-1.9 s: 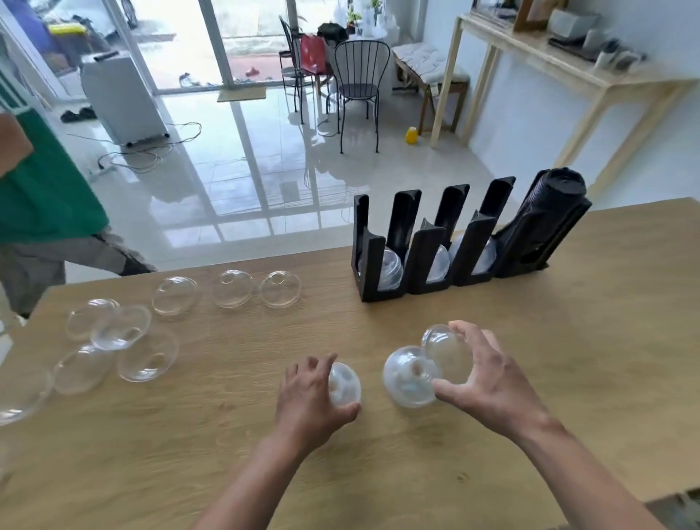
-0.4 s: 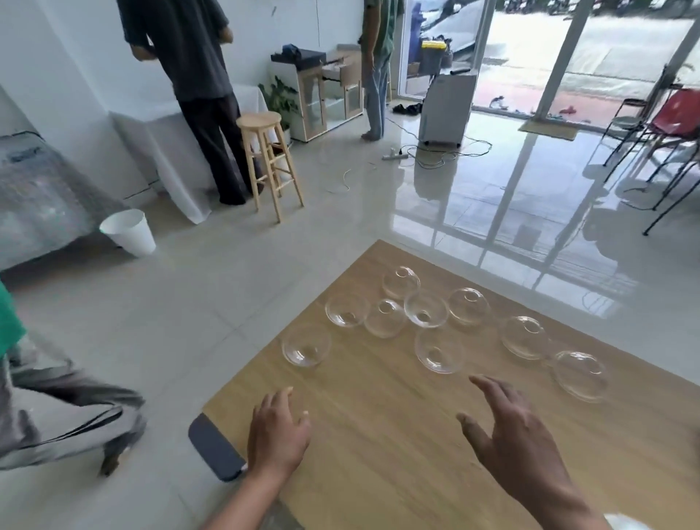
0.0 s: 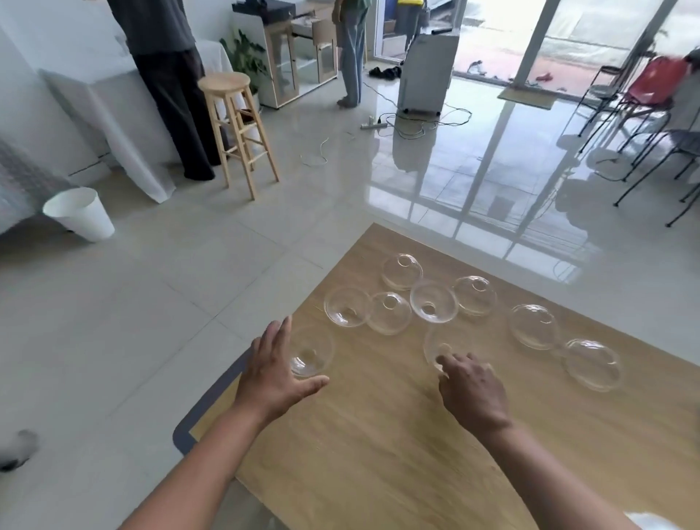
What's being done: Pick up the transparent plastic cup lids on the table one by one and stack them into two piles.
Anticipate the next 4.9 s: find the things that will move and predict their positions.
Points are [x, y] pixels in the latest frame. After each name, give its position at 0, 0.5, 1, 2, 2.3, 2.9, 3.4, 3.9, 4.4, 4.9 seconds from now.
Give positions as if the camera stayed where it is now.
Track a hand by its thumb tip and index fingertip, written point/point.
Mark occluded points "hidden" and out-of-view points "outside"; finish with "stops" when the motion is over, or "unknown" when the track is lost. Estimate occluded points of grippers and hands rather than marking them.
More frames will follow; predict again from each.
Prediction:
clear plastic dome lid: [307, 352] [347, 357] [386, 380] [412, 402] [415, 411] [485, 457] outside outside outside outside
clear plastic dome lid: [448, 348] [449, 383] [449, 393] [481, 418] [473, 418] outside outside outside outside outside
left hand: [328, 377]/[284, 315] [348, 395]/[332, 336] [382, 400]/[380, 397] [408, 403]/[402, 357] [420, 448]/[424, 373] [508, 507]/[492, 420] outside outside outside [551, 481]/[532, 434]
right hand: [444, 377]/[440, 371] [439, 402]/[448, 384] [468, 391]/[473, 384] [490, 459]/[502, 418] [457, 438]/[482, 386] outside/[605, 508] outside outside outside outside

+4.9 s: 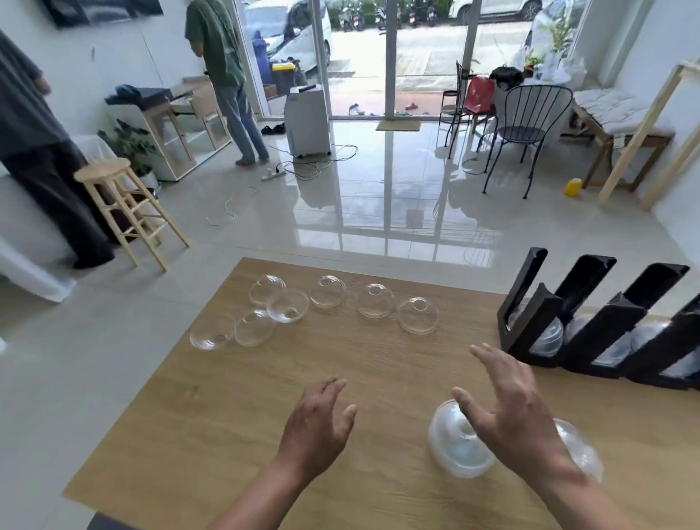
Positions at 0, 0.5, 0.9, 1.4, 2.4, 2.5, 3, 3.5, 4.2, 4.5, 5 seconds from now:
clear plastic dome lid: [375, 301] [375, 301] [375, 301] [377, 306] [342, 430] [359, 435] [469, 443] [464, 441] [460, 436] stops
clear plastic dome lid: [418, 315] [418, 315] [418, 315] [394, 339] [459, 356] [491, 367] [590, 421] [550, 450] stops
left hand: [355, 404]/[345, 377] [319, 348]/[320, 325] [366, 290]/[367, 269] [373, 314]/[380, 284] [351, 454]/[346, 389] [378, 467]/[369, 396] [492, 482]/[472, 407] [491, 476]/[464, 404] [331, 424]/[319, 393] [264, 426]/[255, 397] [225, 387]/[225, 365]
right hand: [456, 397]/[472, 350] [377, 340]/[396, 311] [385, 310]/[405, 281] [381, 343]/[393, 315] [437, 375]/[463, 326] [477, 392]/[504, 340] [580, 456]/[597, 392] [534, 470]/[548, 408] [418, 394]/[427, 360] [343, 389]/[352, 360] [307, 377]/[322, 351]

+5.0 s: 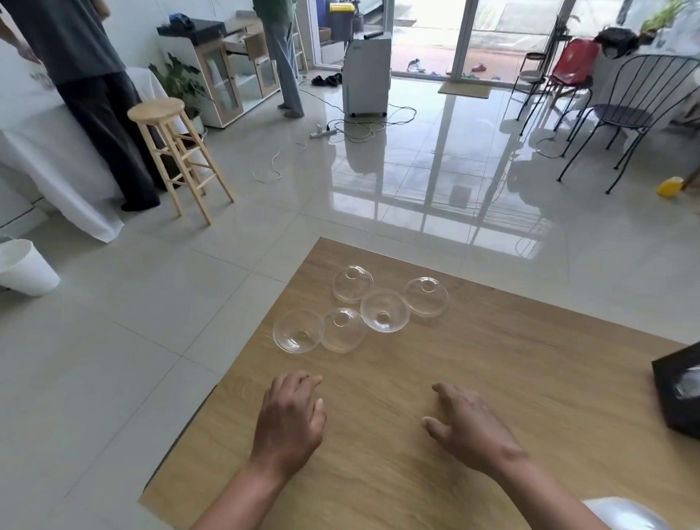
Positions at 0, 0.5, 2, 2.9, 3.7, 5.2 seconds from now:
clear plastic dome lid: [299, 331] [298, 332] [426, 445] outside outside outside
clear plastic dome lid: [342, 329] [342, 328] [503, 448] outside hidden hidden
left hand: [319, 407]/[320, 379] [294, 362]/[299, 355] [447, 492]/[429, 412] outside/[679, 506] [536, 494]/[520, 439] [386, 341]/[385, 334]
right hand: [422, 416]/[433, 380] [346, 349]/[346, 315] [504, 480]/[522, 411] outside outside [466, 356]/[476, 321]

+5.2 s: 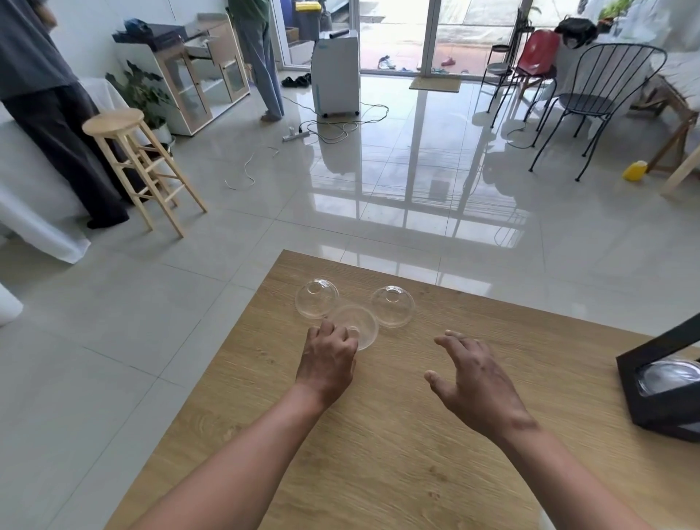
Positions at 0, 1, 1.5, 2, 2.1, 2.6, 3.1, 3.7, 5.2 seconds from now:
clear plastic dome lid: [353, 328] [350, 367] [348, 376] [376, 411] [377, 421] [381, 458] [387, 457] [384, 446] [380, 441]
clear plastic dome lid: [392, 306] [397, 329] [419, 364] [442, 421] [449, 425] [476, 473] [475, 482] [472, 470] [478, 465]
left hand: [348, 359]/[349, 351] [341, 390]/[346, 393] [345, 402]/[341, 411] [361, 419]/[368, 424] [357, 430]/[366, 431] [352, 455]/[348, 423] [408, 497]/[391, 412] [407, 486]/[385, 409] [407, 482]/[388, 407]
right hand: [427, 372]/[436, 333] [384, 345]/[388, 305] [403, 389]/[411, 338] [428, 452]/[439, 389] [437, 459]/[448, 394] [463, 514]/[471, 438] [465, 525]/[469, 447] [461, 514]/[467, 435] [468, 507]/[476, 428]

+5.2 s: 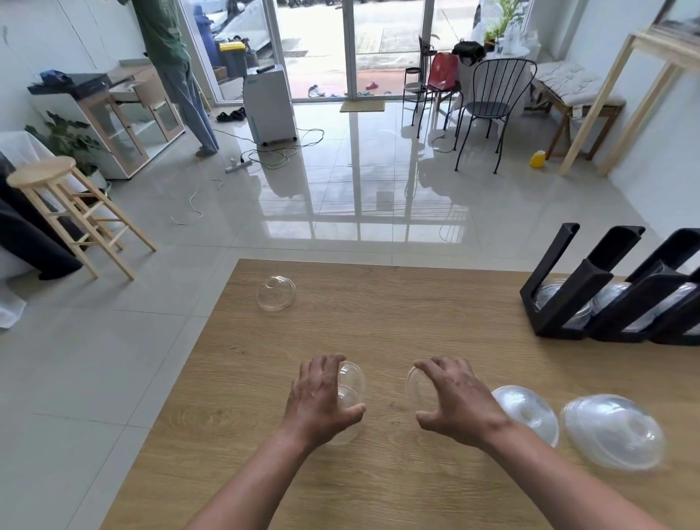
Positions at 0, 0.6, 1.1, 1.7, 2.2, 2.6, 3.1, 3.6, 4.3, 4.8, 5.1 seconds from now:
clear plastic dome lid: [277, 293] [277, 293] [277, 293] [277, 293] [277, 293] [277, 293] [277, 293] [296, 321] [525, 344] [671, 401] [616, 424]
clear plastic dome lid: [343, 386] [445, 385] [534, 423] [523, 419] [523, 419] [523, 419] [523, 419] [523, 419] [523, 419] hidden hidden
clear plastic dome lid: [340, 421] [340, 421] [340, 421] [340, 421] [340, 421] [337, 409] [253, 401] [246, 406] [444, 387] [532, 420] [530, 419]
clear plastic dome lid: [425, 390] [539, 362] [637, 416] [607, 425] [621, 425] [621, 425] [621, 425] [621, 425] [621, 425] [621, 425] hidden
left hand: [368, 407]/[346, 357] [471, 417]/[446, 352] [565, 465]/[541, 384] [577, 463]/[518, 365] [366, 431]/[343, 390] [358, 432]/[339, 378] [267, 421]/[247, 376] [260, 423]/[240, 377] [471, 422]/[452, 351] [565, 455]/[539, 378] [563, 451]/[536, 376]
right hand: [416, 413]/[415, 357] [528, 386]/[541, 328] [632, 436]/[649, 379] [601, 439]/[607, 374] [485, 395]/[485, 342] [385, 390]/[384, 344] [274, 314]/[275, 270] [285, 338]/[283, 308] [526, 367]/[531, 311] [679, 432]/[679, 368] [623, 443]/[619, 386]

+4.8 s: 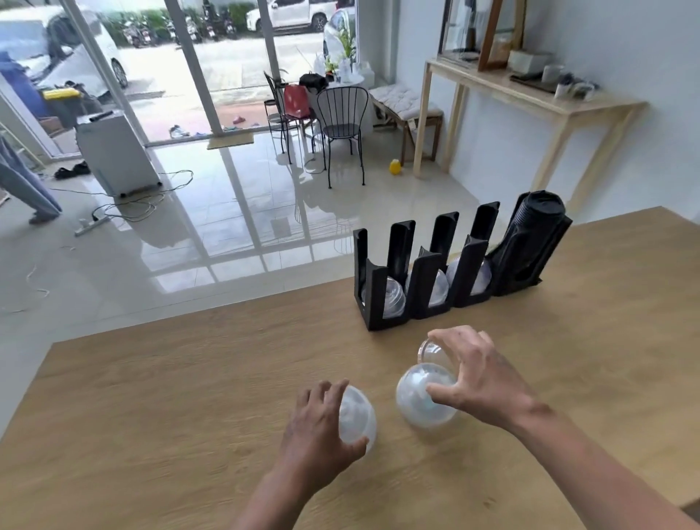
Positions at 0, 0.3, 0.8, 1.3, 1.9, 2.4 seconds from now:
clear plastic dome lid: [439, 360] [420, 392] stops
left hand: [370, 440]/[347, 376] [370, 436]/[348, 374] [352, 440]/[304, 380] outside/[294, 503] outside/[319, 485] [348, 523]/[320, 479]
right hand: [432, 387]/[430, 333] [413, 409]/[410, 359] [395, 408]/[402, 350] [402, 493]/[397, 457] [409, 506]/[414, 463] [406, 504]/[413, 460]

